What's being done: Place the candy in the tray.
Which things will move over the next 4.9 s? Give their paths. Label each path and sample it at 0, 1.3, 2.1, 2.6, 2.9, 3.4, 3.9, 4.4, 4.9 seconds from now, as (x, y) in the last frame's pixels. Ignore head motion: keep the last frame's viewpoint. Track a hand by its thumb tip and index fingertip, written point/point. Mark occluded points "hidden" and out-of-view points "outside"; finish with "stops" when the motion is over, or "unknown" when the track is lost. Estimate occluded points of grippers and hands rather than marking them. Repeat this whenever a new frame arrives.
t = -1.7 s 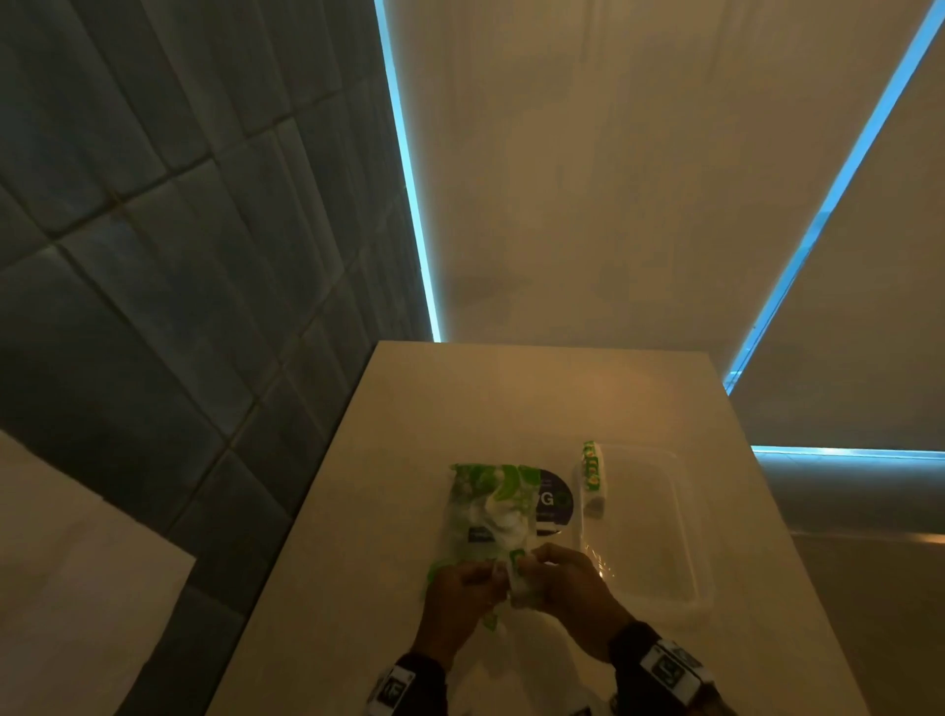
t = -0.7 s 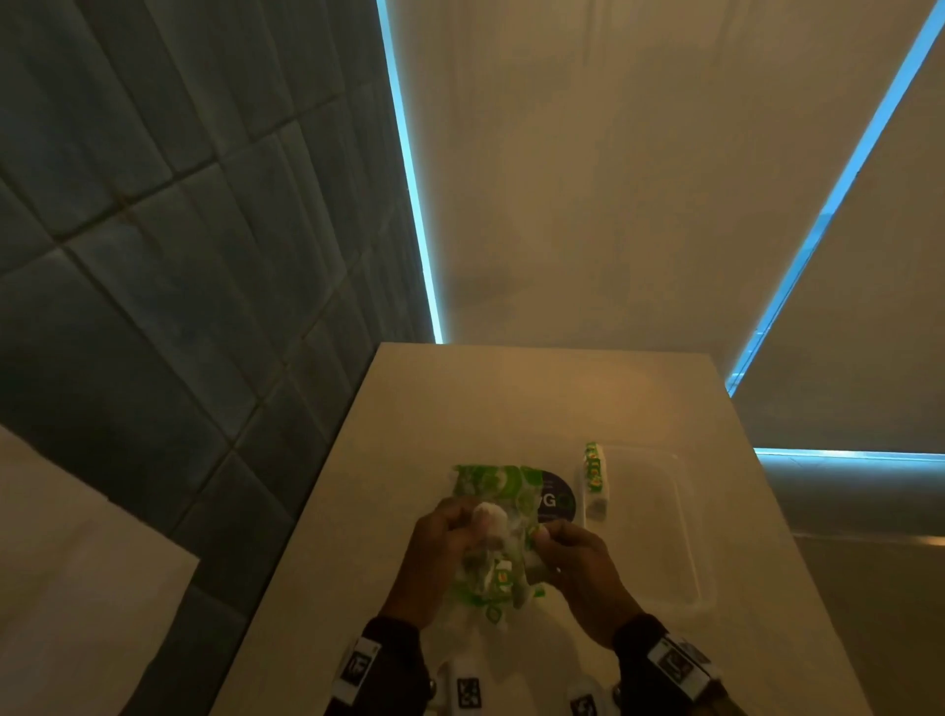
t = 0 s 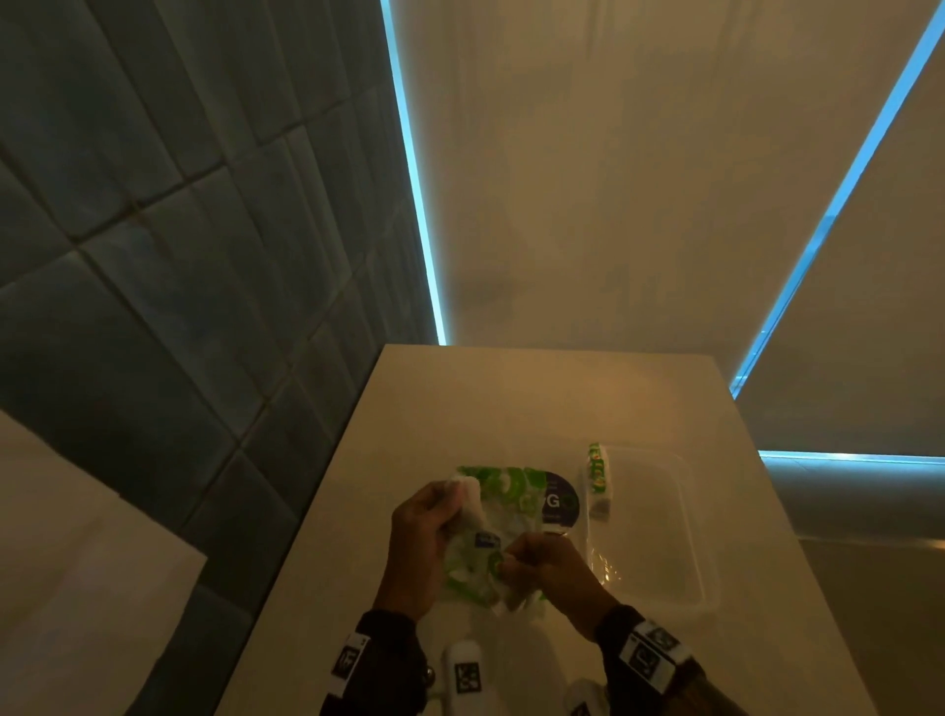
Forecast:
bunch of white-green wrapped candies: (506, 570) (507, 543) (517, 536) (526, 535) (533, 535) (540, 541) (526, 529) stops
left hand: (457, 489)/(465, 510) (485, 528)/(487, 524) (472, 537)/(486, 513) (470, 520)/(482, 511) (490, 549)/(507, 551) (520, 528)/(526, 510) (504, 506)/(505, 511) (516, 511)/(517, 510) (512, 504)/(506, 502)
right hand: (502, 561)/(506, 570) (517, 530)/(509, 533) (525, 518)/(521, 524) (522, 518)/(524, 528) (531, 515)/(539, 527) (534, 526)/(513, 518) (533, 515)/(535, 527) (530, 508)/(525, 516) (521, 501)/(528, 506)

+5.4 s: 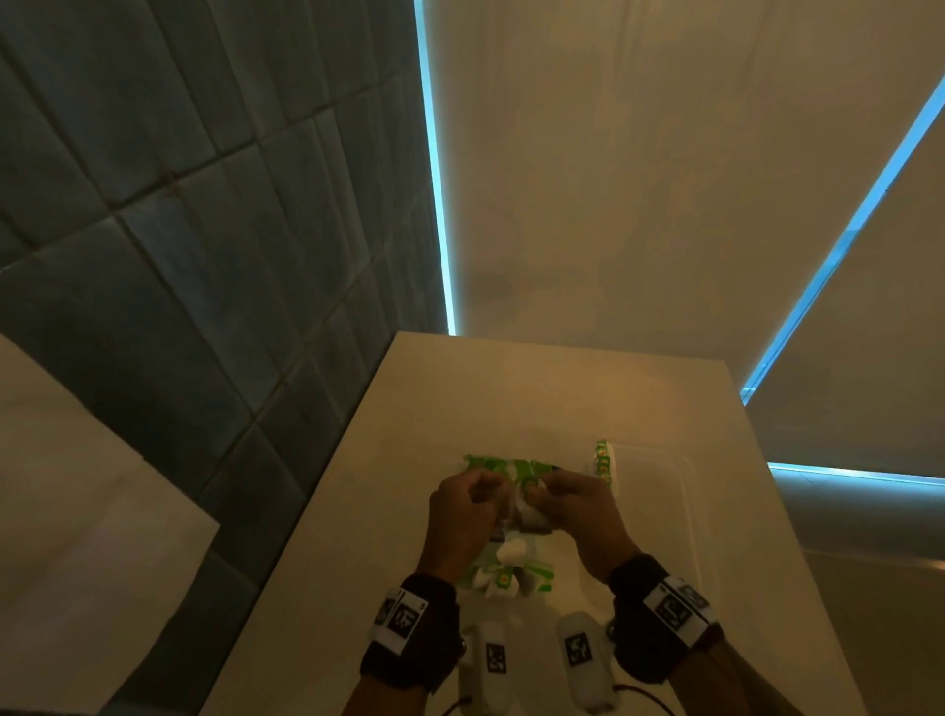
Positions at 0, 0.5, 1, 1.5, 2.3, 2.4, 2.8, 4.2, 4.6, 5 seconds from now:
bunch of white-green wrapped candies: (529, 506) (548, 495) (552, 506) (533, 514) (523, 509) (522, 509) (528, 509) (544, 511) (532, 514) (531, 509)
left hand: (507, 487)/(507, 486) (504, 527)/(503, 536) (482, 499)/(483, 504) (509, 495)/(510, 500) (505, 493)/(505, 488) (491, 493)/(502, 493) (526, 553)/(510, 524) (496, 524)/(495, 519) (509, 506)/(512, 502) (524, 503)/(513, 493)
right hand: (530, 493)/(531, 501) (549, 478)/(542, 480) (550, 493)/(539, 496) (532, 502)/(531, 505) (521, 504)/(522, 515) (525, 505)/(528, 516) (534, 504)/(546, 514) (551, 507)/(540, 501) (541, 508)/(539, 501) (536, 511)/(542, 499)

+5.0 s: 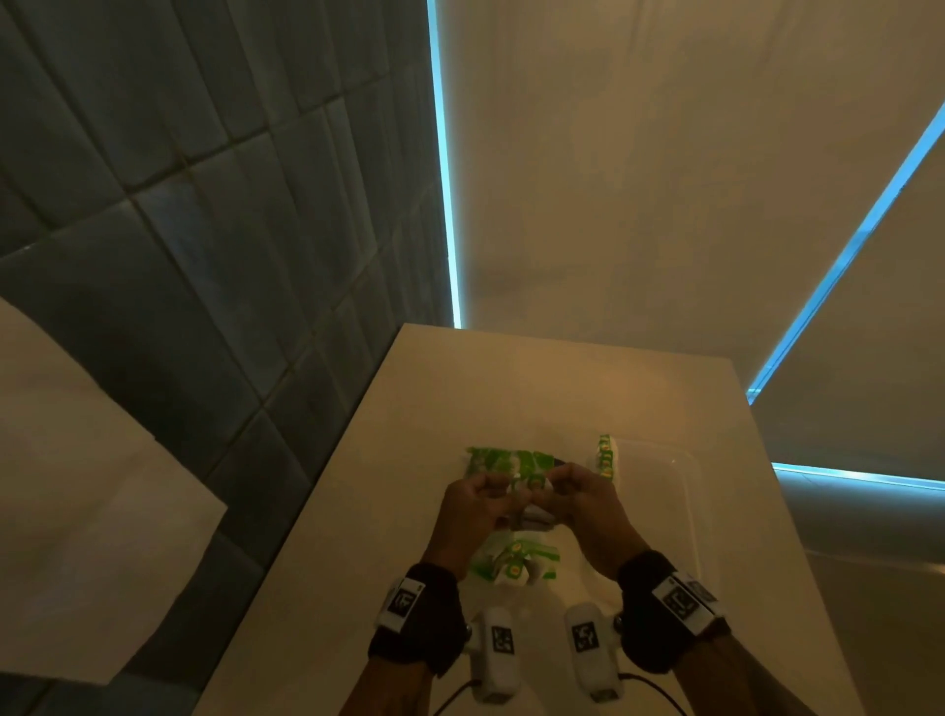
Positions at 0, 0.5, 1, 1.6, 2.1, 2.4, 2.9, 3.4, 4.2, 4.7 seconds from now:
green and clear candy bag: (512, 514) (512, 514) (512, 514) (501, 496) (504, 498) (508, 500) (507, 506) (503, 493) stops
bunch of white-green wrapped candies: (533, 499) (533, 496) (533, 495) (549, 480) (568, 482) (568, 498) (553, 556) (545, 562) (536, 546) (534, 544)
left hand: (527, 492)/(516, 483) (524, 480)/(517, 478) (513, 476)/(521, 478) (550, 563)/(515, 510) (528, 517)/(525, 534) (496, 504)/(491, 527) (500, 561)/(504, 556) (502, 506)/(508, 512) (515, 535)/(508, 525) (514, 520)/(514, 542)
right hand: (538, 501)/(545, 489) (535, 485)/(527, 493) (541, 489)/(541, 489) (546, 472)/(542, 464) (567, 473)/(561, 466) (570, 492)/(567, 481) (547, 551)/(534, 541) (545, 562)/(545, 555) (544, 546)/(535, 532) (539, 539)/(534, 530)

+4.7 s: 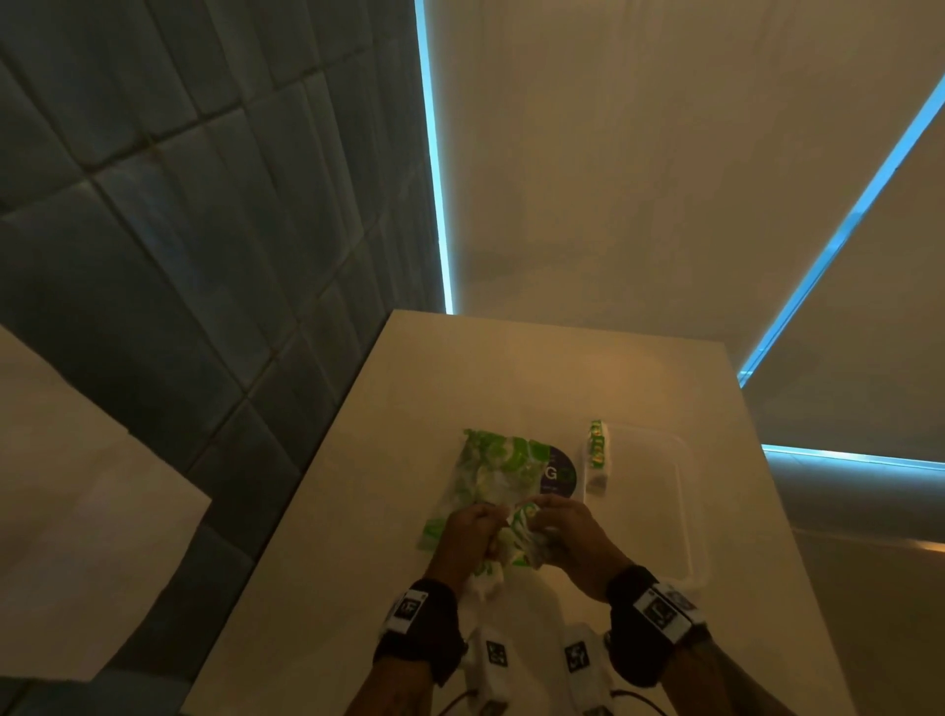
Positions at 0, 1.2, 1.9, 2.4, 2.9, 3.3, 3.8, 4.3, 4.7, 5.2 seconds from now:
bunch of white-green wrapped candies: (524, 531) (520, 527) (514, 518) (512, 516) (510, 530) (510, 528) (515, 518) stops
left hand: (504, 507)/(504, 530) (505, 495)/(499, 515) (500, 499)/(497, 515) (495, 507)/(494, 514) (488, 532)/(480, 532) (493, 514)/(498, 527) (510, 506)/(512, 516) (503, 493)/(505, 499) (507, 485)/(511, 495) (502, 488)/(505, 508)
right hand: (529, 527)/(523, 518) (524, 519)/(523, 526) (517, 510)/(522, 511) (510, 517)/(515, 514) (515, 534)/(518, 531) (512, 529)/(514, 525) (514, 515)/(523, 514) (517, 493)/(503, 510) (510, 500)/(501, 499) (510, 516)/(504, 513)

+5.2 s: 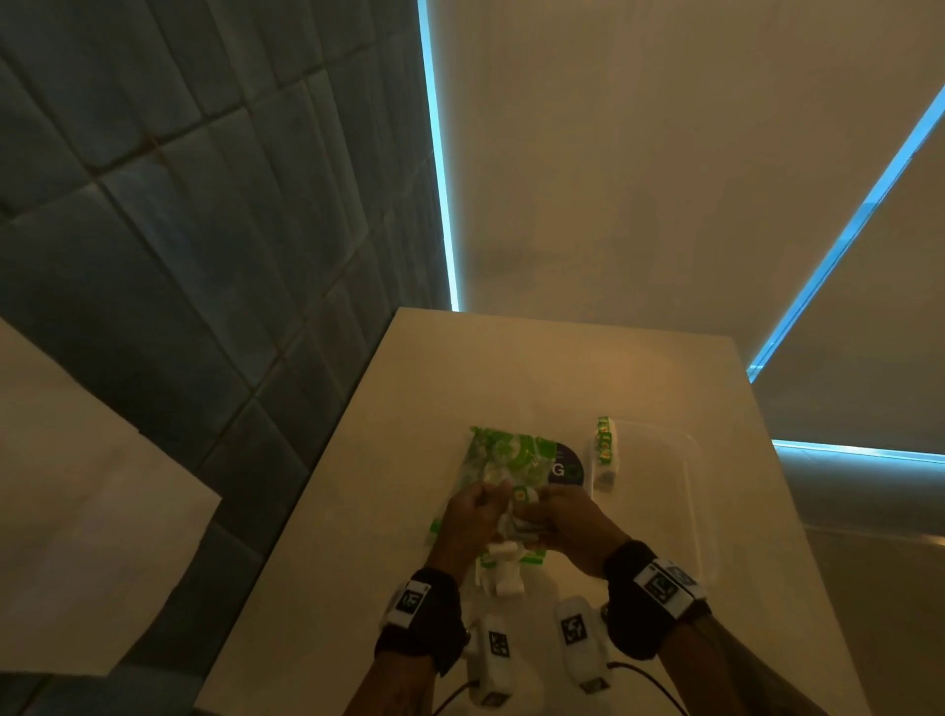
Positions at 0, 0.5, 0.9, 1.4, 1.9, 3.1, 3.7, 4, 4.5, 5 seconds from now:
bunch of white-green wrapped candies: (520, 511) (524, 508) (525, 504) (530, 500) (528, 502) (518, 510) (527, 496) (615, 467) (607, 484) (603, 478)
left hand: (509, 485)/(512, 505) (491, 489)/(486, 504) (503, 496)/(497, 491) (496, 490)/(502, 500) (509, 493)/(513, 499) (504, 491)/(514, 497) (514, 487)/(515, 484) (505, 546)/(501, 558) (466, 549)/(470, 553) (486, 534)/(499, 526)
right hand: (517, 512)/(511, 509) (521, 508)/(516, 504) (525, 500)/(525, 500) (533, 494)/(528, 492) (531, 501)/(530, 494) (511, 497)/(521, 503) (528, 497)/(531, 502) (616, 474)/(624, 475) (591, 489)/(618, 494) (508, 600)/(521, 584)

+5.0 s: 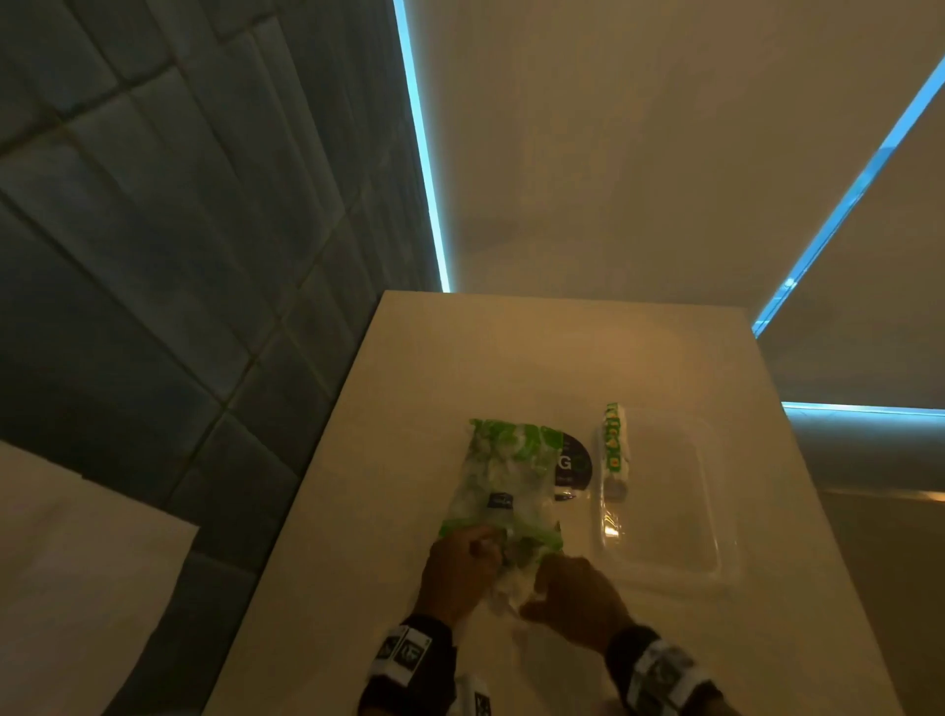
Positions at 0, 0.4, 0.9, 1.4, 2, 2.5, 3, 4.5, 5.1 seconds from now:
white-green wrapped candy: hidden (527, 591) (531, 588) (548, 578) (572, 522) (592, 498) (573, 521) (565, 504) (568, 507)
left hand: (492, 544)/(505, 532) (486, 561)/(504, 548) (535, 557)/(537, 555) (541, 555)/(551, 547) (513, 541)/(513, 545) (508, 550)/(509, 554) (505, 536)/(502, 535) (537, 547)/(536, 544) (554, 571)/(547, 550)
right hand: (519, 613)/(531, 593) (535, 605)/(530, 599) (539, 594)/(535, 583) (549, 579)/(528, 570) (578, 511)/(575, 518) (599, 485)/(591, 492) (577, 507)/(570, 507) (567, 490)/(560, 496) (566, 490)/(556, 487)

